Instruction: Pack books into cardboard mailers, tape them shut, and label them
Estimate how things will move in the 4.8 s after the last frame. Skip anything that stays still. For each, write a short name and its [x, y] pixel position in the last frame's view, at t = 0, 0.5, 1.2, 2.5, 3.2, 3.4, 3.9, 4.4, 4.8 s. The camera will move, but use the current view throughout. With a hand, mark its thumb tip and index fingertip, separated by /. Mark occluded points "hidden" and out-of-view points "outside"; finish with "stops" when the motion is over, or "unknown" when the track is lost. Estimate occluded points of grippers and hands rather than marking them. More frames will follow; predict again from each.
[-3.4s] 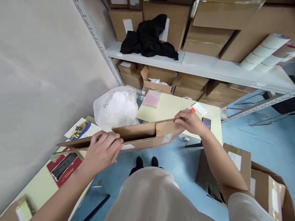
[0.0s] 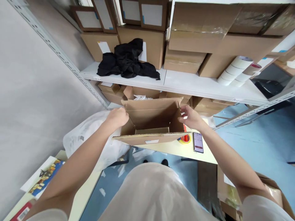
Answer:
brown cardboard mailer box: [151, 123] [152, 120] [151, 120] [152, 123] [161, 127] [162, 125] [162, 129] [159, 129] [158, 126]
left hand: [126, 113]/[124, 117] [125, 125]/[130, 118] [116, 121]/[130, 121] [127, 115]/[128, 112] [139, 116]/[138, 111] [142, 115]/[141, 110] [141, 121]/[141, 112] [157, 143]/[155, 121] [158, 135]/[157, 115]
right hand: [179, 118]/[179, 111] [178, 123]/[172, 118] [178, 128]/[173, 126] [175, 115]/[176, 115] [186, 127]/[186, 123] [188, 125]/[189, 121] [187, 133]/[190, 127] [185, 132]/[187, 126] [183, 124]/[184, 118]

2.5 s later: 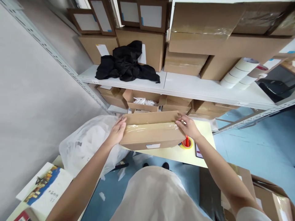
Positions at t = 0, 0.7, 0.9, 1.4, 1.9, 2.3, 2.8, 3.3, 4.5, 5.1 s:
brown cardboard mailer box: [152, 130] [162, 135] [163, 133] [162, 137] [159, 137] [158, 133] [159, 136] [156, 137] [154, 139] [157, 139]
left hand: [126, 123]/[127, 118] [138, 123]/[137, 117] [141, 122]/[140, 115] [140, 128]/[140, 118] [157, 152]/[155, 129] [158, 143]/[157, 121] [159, 148]/[156, 127] [154, 149]/[151, 129] [134, 134]/[133, 129] [142, 138]/[142, 126]
right hand: [176, 122]/[177, 122] [188, 136]/[188, 130] [190, 133]/[191, 128] [190, 142]/[192, 135] [187, 141]/[189, 134] [185, 132]/[186, 125] [184, 137]/[184, 129] [180, 138]/[179, 132] [173, 143]/[183, 133] [177, 141]/[185, 133]

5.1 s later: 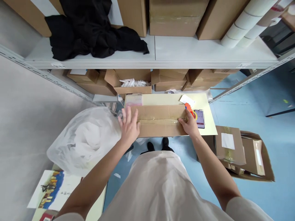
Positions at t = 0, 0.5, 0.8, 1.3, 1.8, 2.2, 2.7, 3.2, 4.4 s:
brown cardboard mailer box: [158, 121] [156, 120] [157, 118] [157, 118] [156, 119] [157, 122] [152, 126] [150, 127] [150, 127]
blue and orange tape dispenser: [190, 112] [190, 112] [190, 112] [190, 110] [187, 110] [195, 88] [167, 113] [166, 115] [165, 119]
left hand: [142, 123]/[139, 111] [169, 130]/[162, 112] [168, 122]/[164, 110] [165, 118]/[160, 109] [165, 119]/[159, 117] [158, 124]/[162, 120] [147, 119]/[149, 115] [144, 110]/[147, 113] [151, 119]/[151, 117]
right hand: [179, 118]/[185, 109] [168, 120]/[168, 108] [169, 119]/[168, 108] [186, 114]/[187, 116] [185, 115]/[188, 115] [200, 92]/[200, 98] [170, 107]/[177, 114] [169, 110]/[176, 114] [167, 115]/[177, 117]

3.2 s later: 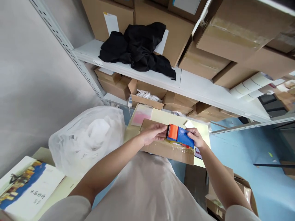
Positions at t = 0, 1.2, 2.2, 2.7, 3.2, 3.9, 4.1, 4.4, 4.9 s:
brown cardboard mailer box: [166, 145] [166, 145] [166, 145] [166, 145] [166, 145] [167, 142] [170, 143] [170, 141] [183, 144]
blue and orange tape dispenser: [180, 136] [179, 140] [179, 138] [178, 140] [177, 140] [176, 139] [177, 140] [202, 147] [209, 148]
left hand: [167, 127]/[166, 130] [169, 137]/[168, 135] [151, 129]/[146, 131] [137, 130]/[133, 131] [141, 132]/[140, 133] [159, 156]/[157, 126] [157, 156]/[155, 126] [156, 155]/[155, 126] [195, 168]/[190, 138]
right hand: [187, 134]/[189, 139] [185, 138]/[190, 142] [184, 135]/[190, 141] [180, 136]/[185, 142] [178, 136]/[184, 142] [177, 135]/[187, 141] [177, 136]/[185, 142] [199, 142]/[204, 147] [208, 143]/[211, 147]

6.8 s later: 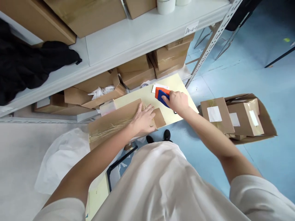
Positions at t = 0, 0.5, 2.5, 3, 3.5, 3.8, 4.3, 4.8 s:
brown cardboard mailer box: [121, 125] [128, 122] [121, 120] [120, 119] [111, 119] [113, 126] [121, 124] [115, 127]
blue and orange tape dispenser: [163, 96] [165, 102] [127, 119] [127, 119] [127, 119] hidden hidden hidden
left hand: [155, 127]/[155, 117] [161, 118]/[160, 111] unknown
right hand: [163, 97]/[170, 99] [163, 111]/[163, 109] [136, 108]/[137, 102] [152, 128]/[152, 111] [151, 120]/[149, 113] [148, 98]/[147, 92] [148, 89]/[150, 87] [137, 109]/[134, 103]

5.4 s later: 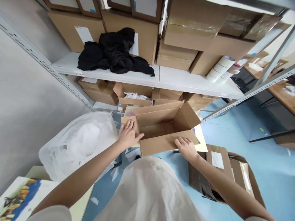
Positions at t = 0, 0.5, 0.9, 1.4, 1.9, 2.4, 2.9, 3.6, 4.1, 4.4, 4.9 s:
brown cardboard mailer box: [161, 128] [164, 130] [164, 126] [165, 124] [165, 120] [164, 119] [165, 120] [164, 122] [164, 121] [168, 124] [165, 130]
pink book in white foam sleeve: [130, 111] [130, 111] [130, 111] [130, 111] [130, 111] [130, 111] [131, 112] [116, 105] [108, 75] [152, 97] [181, 101]
left hand: [144, 135]/[138, 123] [150, 149]/[139, 122] [151, 150]/[139, 122] [148, 149]/[137, 121] [145, 147]/[134, 124] [128, 126]/[125, 123] [134, 121]/[129, 121] [119, 120]/[113, 117] [102, 102]/[92, 95] [138, 106]/[132, 99] [161, 108]/[161, 99]
right hand: [180, 143]/[177, 144] [161, 141]/[152, 123] [152, 137]/[139, 119] [141, 137]/[138, 118] [134, 129]/[136, 113] [136, 128]/[136, 112] [134, 128]/[136, 112] [130, 126]/[135, 111] [148, 127]/[144, 109] [190, 140]/[186, 116] [187, 138]/[191, 118]

